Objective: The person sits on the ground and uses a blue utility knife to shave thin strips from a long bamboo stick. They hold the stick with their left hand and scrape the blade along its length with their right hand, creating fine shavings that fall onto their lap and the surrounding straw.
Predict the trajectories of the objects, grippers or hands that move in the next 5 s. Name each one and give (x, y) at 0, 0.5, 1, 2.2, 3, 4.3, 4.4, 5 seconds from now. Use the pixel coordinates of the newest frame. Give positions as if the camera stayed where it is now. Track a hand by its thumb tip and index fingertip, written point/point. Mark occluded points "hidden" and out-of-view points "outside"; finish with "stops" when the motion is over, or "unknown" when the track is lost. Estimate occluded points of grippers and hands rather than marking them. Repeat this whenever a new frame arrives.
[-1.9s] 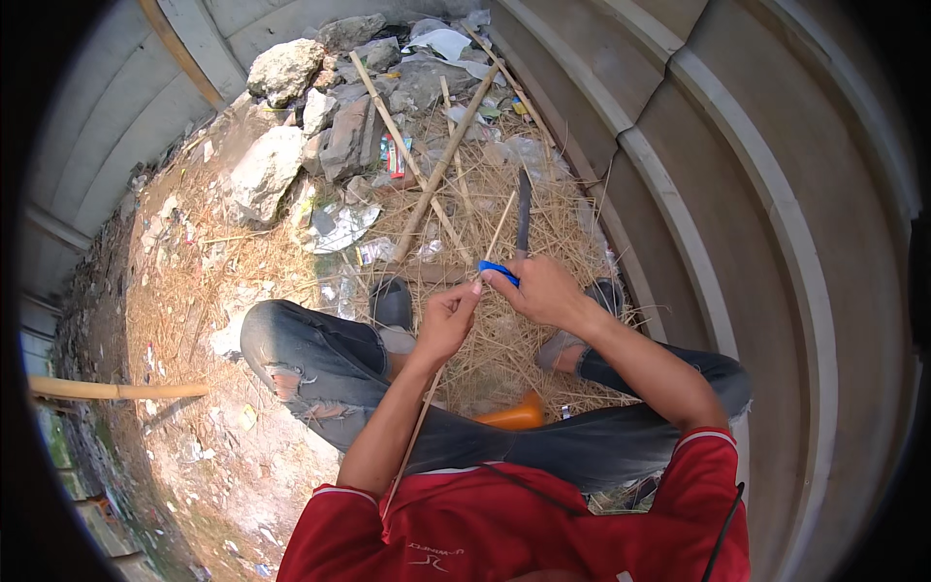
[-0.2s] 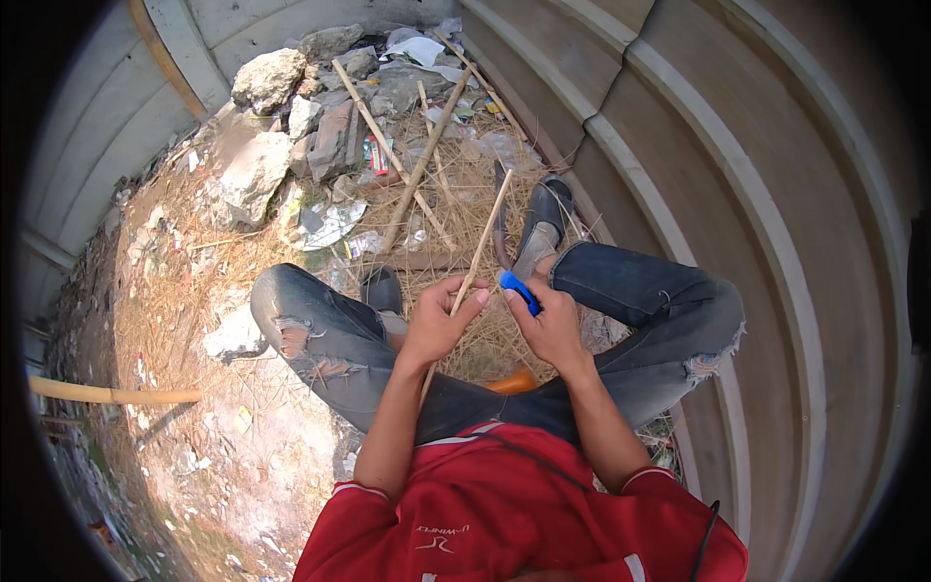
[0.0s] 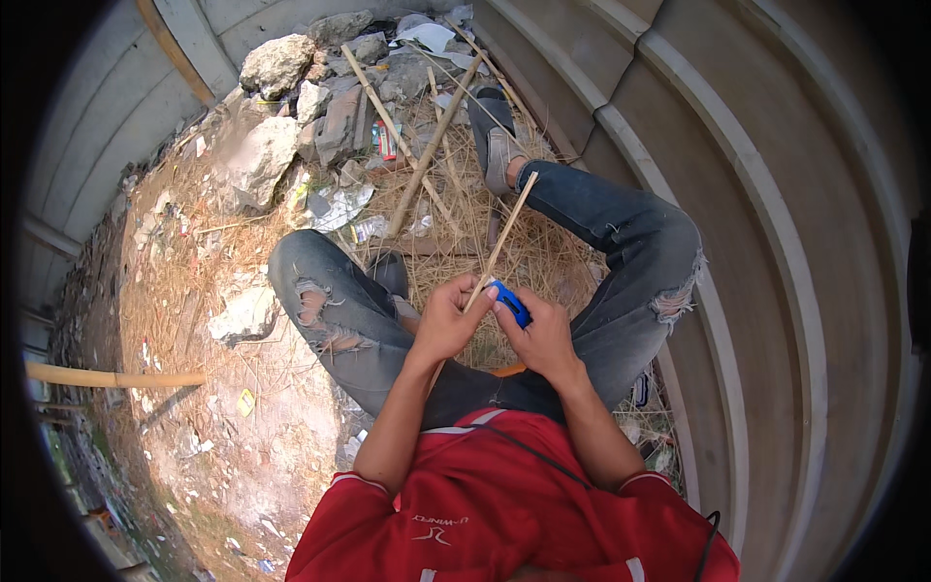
long thin bamboo stick: (474, 298) (462, 320) (447, 299) (471, 305) (474, 299) (484, 284) (495, 306) (491, 326)
blue utility knife: (512, 304) (492, 330) (489, 322) (513, 328) (522, 320) (517, 254) (575, 198) (561, 211)
small blue and white lighter: hidden hidden (562, 376) (582, 359) hidden hidden hidden hidden
left hand: (494, 294)/(494, 297) (473, 310)/(469, 319) (465, 302)/(458, 317) (488, 305)/(480, 320) (494, 296)/(489, 308) (486, 289)/(490, 285) (488, 302)/(496, 302) (488, 322)/(495, 333)
right hand: (497, 307)/(512, 308) (482, 330)/(489, 323) (584, 354)/(584, 353) (582, 366)/(586, 352) (588, 325)/(589, 321) (514, 246)/(534, 261) (554, 203)/(566, 228) (545, 217)/(558, 240)

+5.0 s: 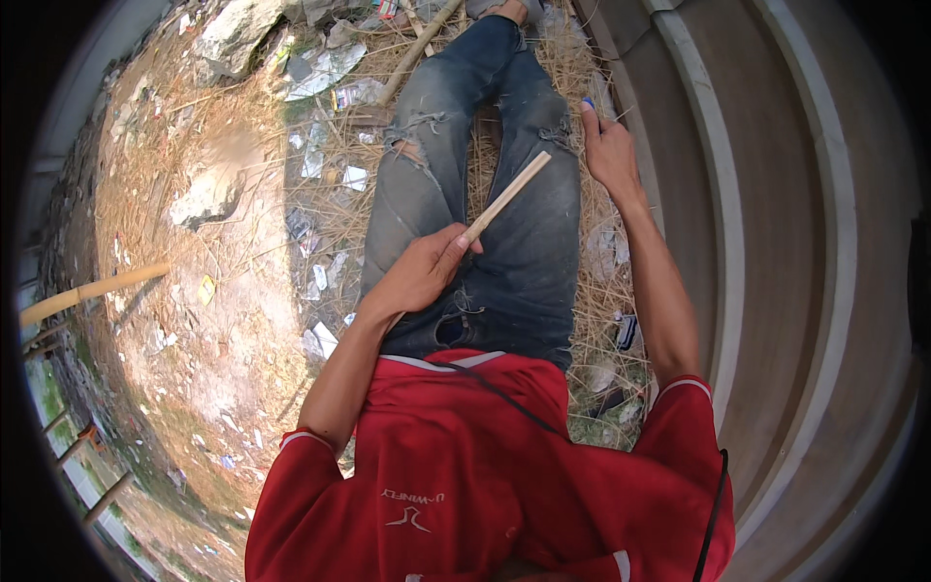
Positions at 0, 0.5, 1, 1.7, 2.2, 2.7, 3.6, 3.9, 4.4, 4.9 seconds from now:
long thin bamboo stick: (468, 237) (465, 178) (466, 220) (458, 163) (446, 143) (452, 220) (426, 194) (417, 159) (435, 152) (446, 164)
blue utility knife: (591, 112) (517, 177) (625, 66) (554, 76) (488, 136) (613, 57) (571, 92) (511, 121) (488, 151) (551, 112)
left hand: (465, 233)/(473, 246) (460, 180)/(473, 167) (461, 226)/(482, 214) (466, 173)/(483, 152) (456, 156)/(456, 118) (456, 217)/(462, 175) (442, 199)/(432, 158) (448, 159)/(440, 149) (459, 146)/(454, 150) (468, 152)/(461, 152)
right hand: (569, 114)/(578, 145) (501, 173)/(520, 195) (619, 60)/(616, 99) (518, 75)/(524, 84) (471, 139)/(501, 152) (598, 52)/(606, 93) (553, 87)/(570, 120) (495, 128)/(526, 138) (473, 159)/(503, 162) (536, 115)/(538, 137)

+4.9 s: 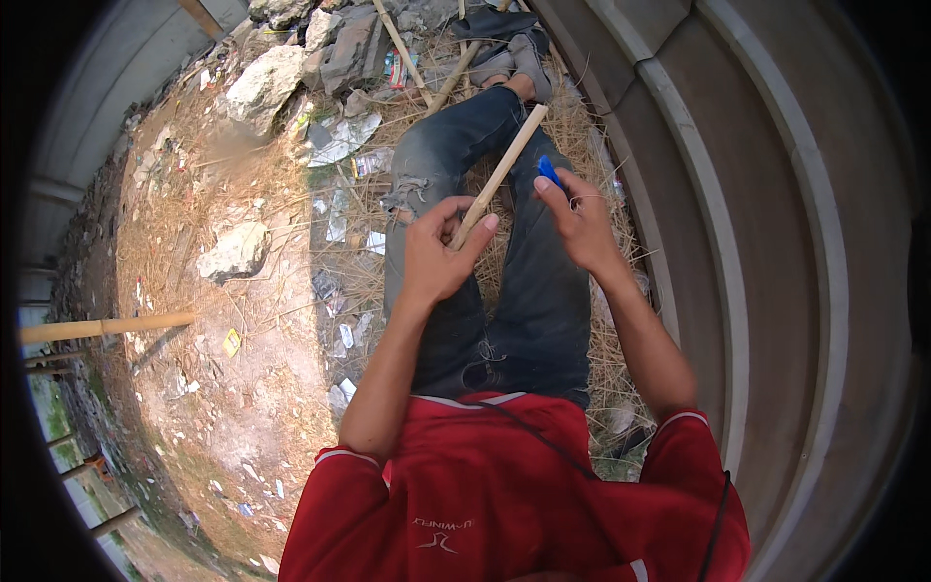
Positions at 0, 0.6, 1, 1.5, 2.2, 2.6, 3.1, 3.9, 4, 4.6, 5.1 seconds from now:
long thin bamboo stick: (465, 228) (482, 221) (470, 227) (483, 259) (470, 255) (462, 236) (468, 236) (471, 266) (471, 276) (461, 250) (464, 253)
blue utility knife: (553, 176) (550, 154) (546, 172) (599, 110) (585, 123) (519, 178) (513, 213) (552, 182) (558, 195) (494, 240) (561, 152)
left hand: (484, 217)/(478, 217) (497, 229)/(492, 220) (481, 227)/(476, 224) (476, 259)/(479, 273) (460, 250)/(478, 285) (456, 237)/(473, 273) (455, 224)/(479, 244) (460, 250)/(483, 267) (459, 258)/(482, 278) (452, 233)/(472, 254) (456, 236)/(478, 260)
right hand: (540, 180)/(543, 199) (545, 158)/(567, 181) (531, 174)/(552, 197) (583, 110)/(595, 146) (565, 127)/(580, 163) (517, 174)/(543, 195) (496, 211)/(522, 228) (541, 175)/(560, 199) (542, 191)/(557, 215) (483, 242)/(514, 241) (538, 158)/(557, 182)

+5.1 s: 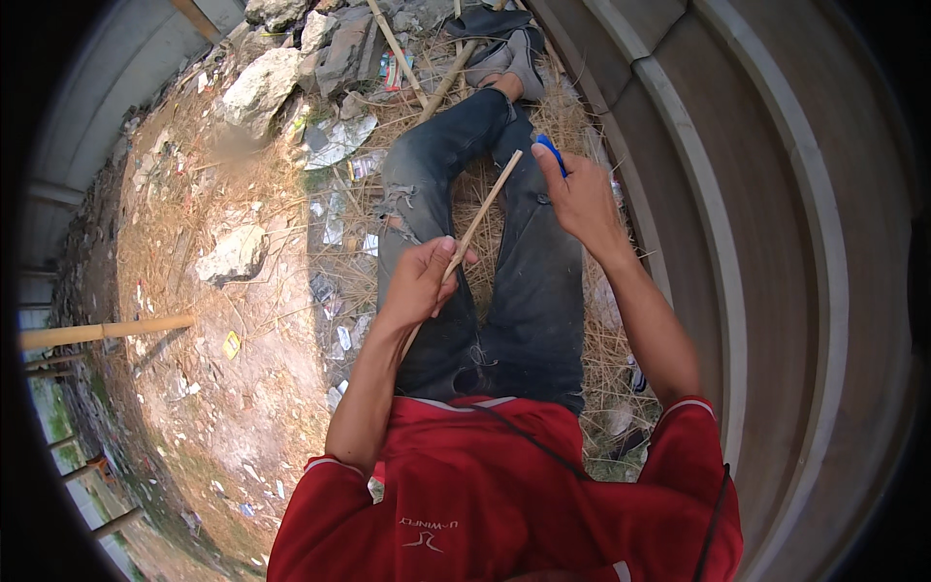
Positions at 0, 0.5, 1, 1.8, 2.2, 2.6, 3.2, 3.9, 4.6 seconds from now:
long thin bamboo stick: (455, 258) (459, 269) (489, 270) (536, 270) (533, 271) (497, 298) (483, 322) (511, 283) (510, 283)
blue utility knife: (553, 154) (541, 170) (588, 216) (580, 271) (572, 269) (563, 263) (642, 248) (613, 271) (599, 274)
left hand: (447, 241)/(470, 265) (458, 244)/(482, 256) (491, 276)/(490, 264) (536, 266)/(510, 290) (534, 267)/(509, 288) (500, 296)/(483, 315) (486, 318)/(471, 332) (521, 285)/(503, 289) (521, 286)/(502, 288)
right hand: (529, 161)/(549, 185) (510, 174)/(518, 185) (576, 207)/(574, 216) (570, 266)/(581, 278) (561, 264)/(568, 275) (555, 255)/(561, 271) (636, 239)/(633, 254) (592, 262)/(609, 285) (584, 273)/(601, 287)

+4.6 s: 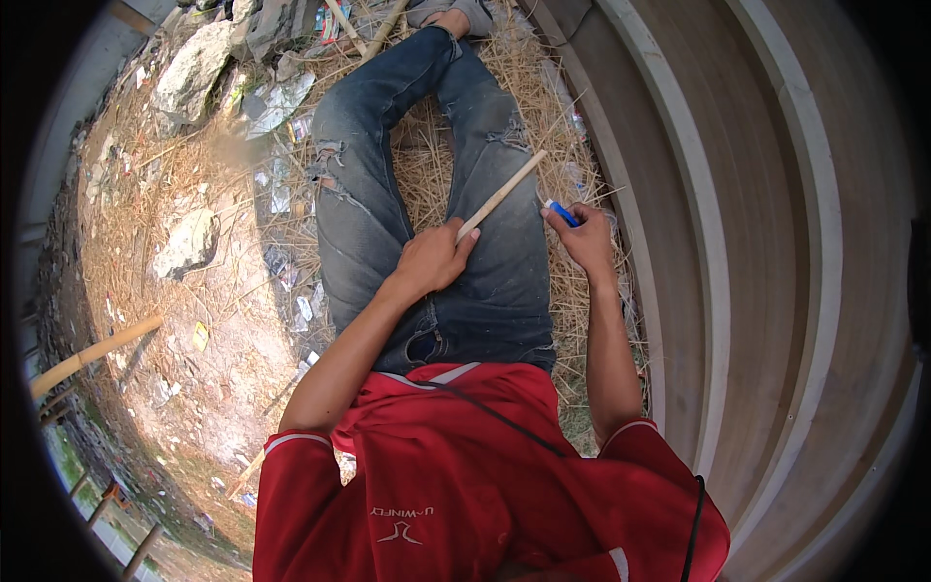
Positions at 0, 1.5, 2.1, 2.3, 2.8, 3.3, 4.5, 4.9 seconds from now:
long thin bamboo stick: (464, 231) (484, 217) (476, 237) (477, 238) (459, 252) (444, 266) (453, 255) (398, 296)
blue utility knife: (563, 214) (618, 197) (543, 216) (530, 211) (520, 213) (553, 197) (515, 214) (577, 214)
left hand: (476, 234)/(457, 237) (502, 214)/(493, 204) (493, 239)/(488, 220) (491, 241)/(486, 224) (458, 265)/(452, 247) (448, 273)/(444, 256) (438, 273)/(441, 264) (395, 306)/(386, 302)
right hand: (546, 214)/(566, 228) (596, 189)/(605, 191) (532, 211)/(540, 223) (527, 209)/(535, 225) (512, 212)/(525, 225) (552, 198)/(553, 212) (507, 209)/(517, 224) (576, 210)/(572, 231)

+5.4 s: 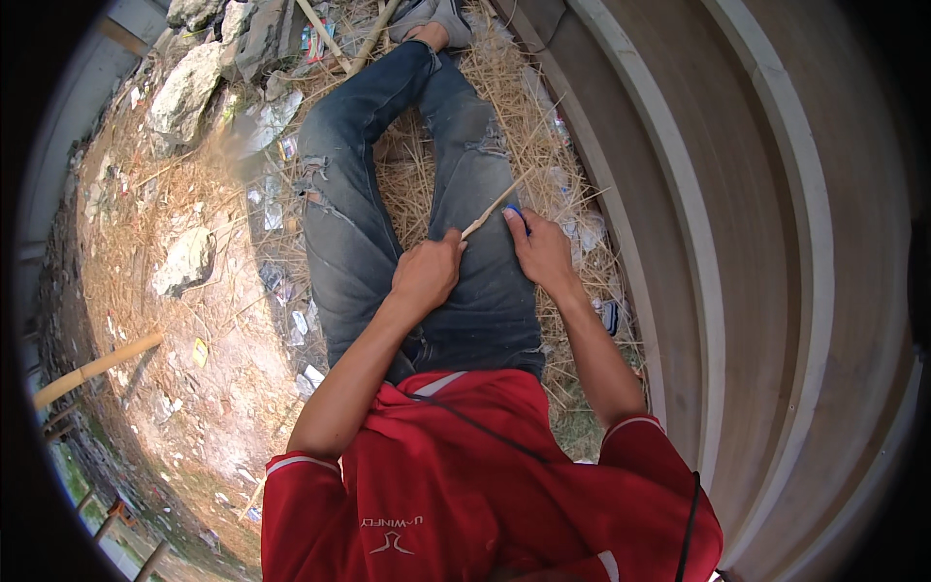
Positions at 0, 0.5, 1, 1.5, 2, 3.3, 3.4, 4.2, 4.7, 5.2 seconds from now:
long thin bamboo stick: (461, 237) (464, 239) (464, 245) (467, 242) (465, 244) (464, 244) (464, 244) (464, 247) (477, 238) (467, 261)
blue utility knife: (518, 214) (521, 209) (554, 187) (509, 224) (547, 190) (555, 184) (542, 192) (532, 215) (562, 184) (584, 183)
left hand: (463, 244)/(449, 246) (463, 248)/(452, 246) (458, 253)/(450, 250) (459, 254)/(452, 249) (459, 253)/(449, 252) (465, 246)/(450, 259) (465, 246)/(451, 259) (469, 248)/(463, 242) (472, 249)/(475, 231) (462, 270)/(466, 251)
right hand: (509, 212)/(517, 226) (509, 208)/(526, 221) (541, 184)/(550, 202) (504, 215)/(520, 224) (537, 190)/(548, 206) (541, 188)/(550, 200) (537, 187)/(544, 201) (520, 212)/(530, 226) (557, 178)/(563, 195) (574, 180)/(576, 199)

